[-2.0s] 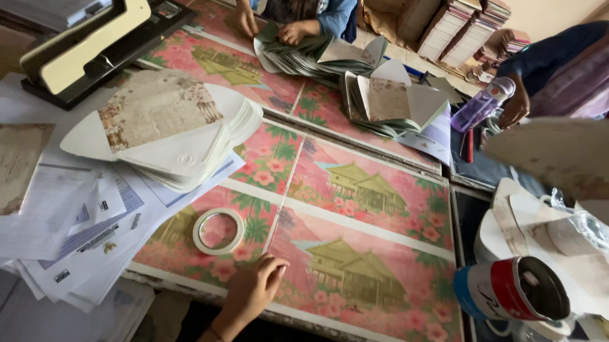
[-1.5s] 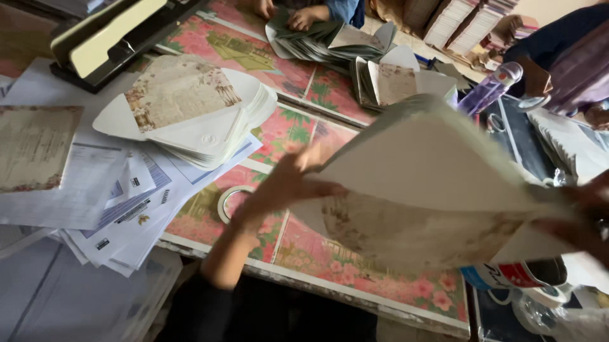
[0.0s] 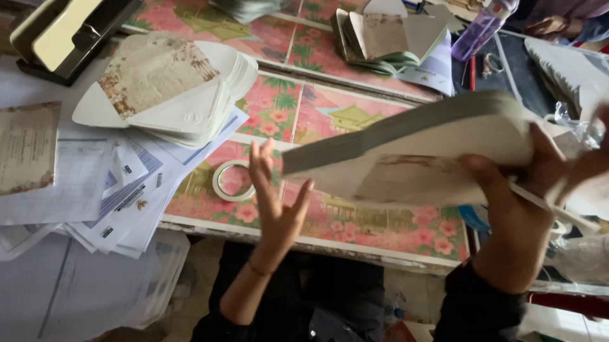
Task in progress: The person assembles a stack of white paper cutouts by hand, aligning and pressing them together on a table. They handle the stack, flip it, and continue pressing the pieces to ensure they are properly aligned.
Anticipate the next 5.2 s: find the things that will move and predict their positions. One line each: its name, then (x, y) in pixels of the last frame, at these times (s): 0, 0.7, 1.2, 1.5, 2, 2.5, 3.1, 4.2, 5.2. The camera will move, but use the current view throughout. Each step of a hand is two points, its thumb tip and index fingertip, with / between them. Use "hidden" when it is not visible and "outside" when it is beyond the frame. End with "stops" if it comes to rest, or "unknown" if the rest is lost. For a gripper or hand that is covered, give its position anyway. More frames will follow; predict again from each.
stack of white envelope cutouts with beige floral print: (414, 152) (380, 192) (379, 189) (348, 194) (342, 201) (342, 201) (348, 206) (350, 212) (350, 212)
thin roll of white tape: (552, 206) (472, 247) (435, 250) (441, 255) (381, 281) (377, 288) (375, 279) (397, 275) (392, 267)
left hand: (312, 184)/(254, 148) (320, 204)/(295, 169) (311, 198)/(292, 174) (311, 196)/(278, 175) (326, 243)/(326, 210) (336, 274)/(329, 274) (312, 270)/(302, 221) (316, 257)/(308, 248) (355, 245)/(348, 224)
right hand: (472, 167)/(528, 135) (425, 210)/(457, 199) (405, 225)/(460, 217) (403, 227)/(442, 213) (348, 262)/(347, 259) (340, 266)/(345, 263) (338, 265)/(344, 265) (363, 258)/(373, 258) (369, 243)/(368, 244)

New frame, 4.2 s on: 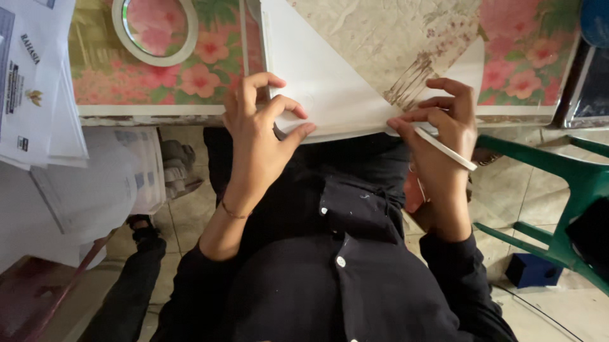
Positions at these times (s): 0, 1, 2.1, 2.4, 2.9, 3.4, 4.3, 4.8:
stack of white envelope cutouts with beige floral print: (371, 46) (370, 42) (373, 45) (375, 43) (368, 30) (368, 36) (367, 37) (375, 31)
thin roll of white tape: (444, 149) (437, 139) (434, 149) (441, 142) (437, 129) (426, 154) (427, 153) (445, 148)
left hand: (314, 133)/(299, 125) (379, 101)/(366, 70) (313, 140)/(284, 98) (315, 137)/(295, 88) (377, 98)/(375, 63) (374, 99)/(364, 63) (309, 143)/(300, 91) (379, 141)/(391, 102)
right hand: (391, 124)/(406, 123) (402, 100)/(402, 102) (378, 127)/(391, 125) (394, 122)/(408, 119) (401, 104)/(395, 102) (393, 117)/(393, 119) (375, 129)/(387, 128) (403, 118)/(415, 123)

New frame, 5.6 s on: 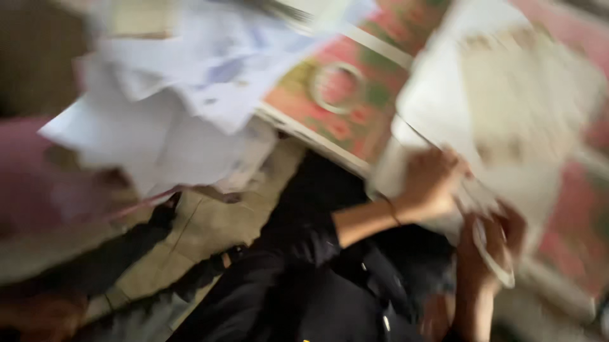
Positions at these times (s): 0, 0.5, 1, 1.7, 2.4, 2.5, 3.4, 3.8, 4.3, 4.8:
stack of white envelope cutouts with beige floral print: (485, 119) (481, 121) (424, 110) (482, 151) (485, 155) (485, 155) (483, 154) (516, 133) (480, 153) (476, 153)
thin roll of white tape: (493, 253) (475, 268) (550, 306) (494, 272) (501, 284) (476, 265) (517, 295) (470, 272) (484, 265) (452, 248)
left hand: (473, 205)/(471, 179) (465, 207)/(462, 188) (406, 202)/(410, 175) (456, 218)/(467, 192) (452, 185)/(465, 170) (419, 181)/(435, 159) (392, 207)/(407, 175) (436, 233)/(446, 221) (409, 190)/(401, 140) (399, 202)/(396, 192)
right hand: (475, 222)/(490, 216) (460, 226)/(470, 230) (555, 274)/(581, 268) (470, 229)/(475, 228) (469, 234)/(476, 232) (443, 226)/(450, 225) (485, 238)/(494, 228) (422, 228)/(430, 221) (452, 219)/(456, 220) (415, 208)/(423, 215)

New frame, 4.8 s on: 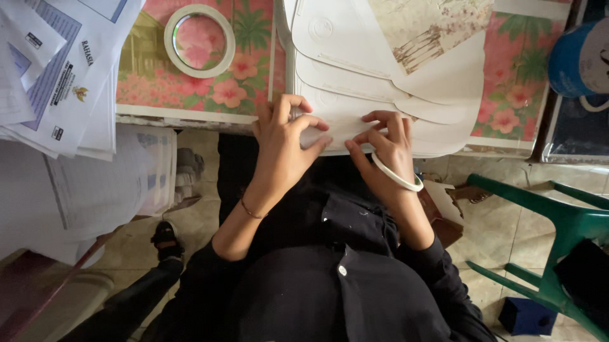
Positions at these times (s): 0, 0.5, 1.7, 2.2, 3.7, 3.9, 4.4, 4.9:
stack of white envelope cutouts with beige floral print: (385, 59) (389, 63) (393, 59) (389, 46) (385, 59) (387, 61) (393, 50) (383, 51)
thin roll of white tape: (397, 172) (494, 182) (443, 168) (439, 158) (443, 182) (454, 165) (462, 171) (437, 151)
left hand: (330, 147)/(322, 137) (332, 149)/(321, 138) (378, 147)/(375, 122) (375, 123)/(383, 69) (325, 153)/(320, 88) (325, 153)/(322, 90) (397, 138)/(423, 115) (382, 118)/(391, 73)
right hand: (348, 146)/(359, 149) (437, 152)/(435, 156) (397, 145)/(430, 132) (403, 124)/(419, 110) (390, 155)/(404, 149) (405, 145)/(420, 144) (419, 134)/(433, 136) (411, 117)/(410, 121)

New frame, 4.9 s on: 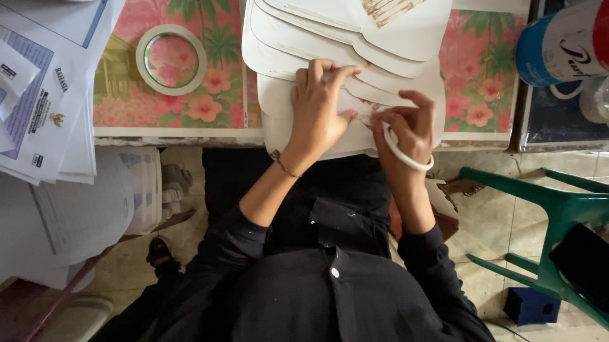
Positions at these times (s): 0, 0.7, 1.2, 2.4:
thin roll of white tape: (407, 149) (359, 170) (404, 167) (401, 166)
left hand: (355, 120)/(357, 77) (295, 152)/(299, 113) (303, 160)/(299, 122) (358, 133)/(351, 95)
right hand: (379, 119)/(379, 122) (314, 158)/(321, 155) (363, 147)/(376, 147) (371, 136)/(374, 139)

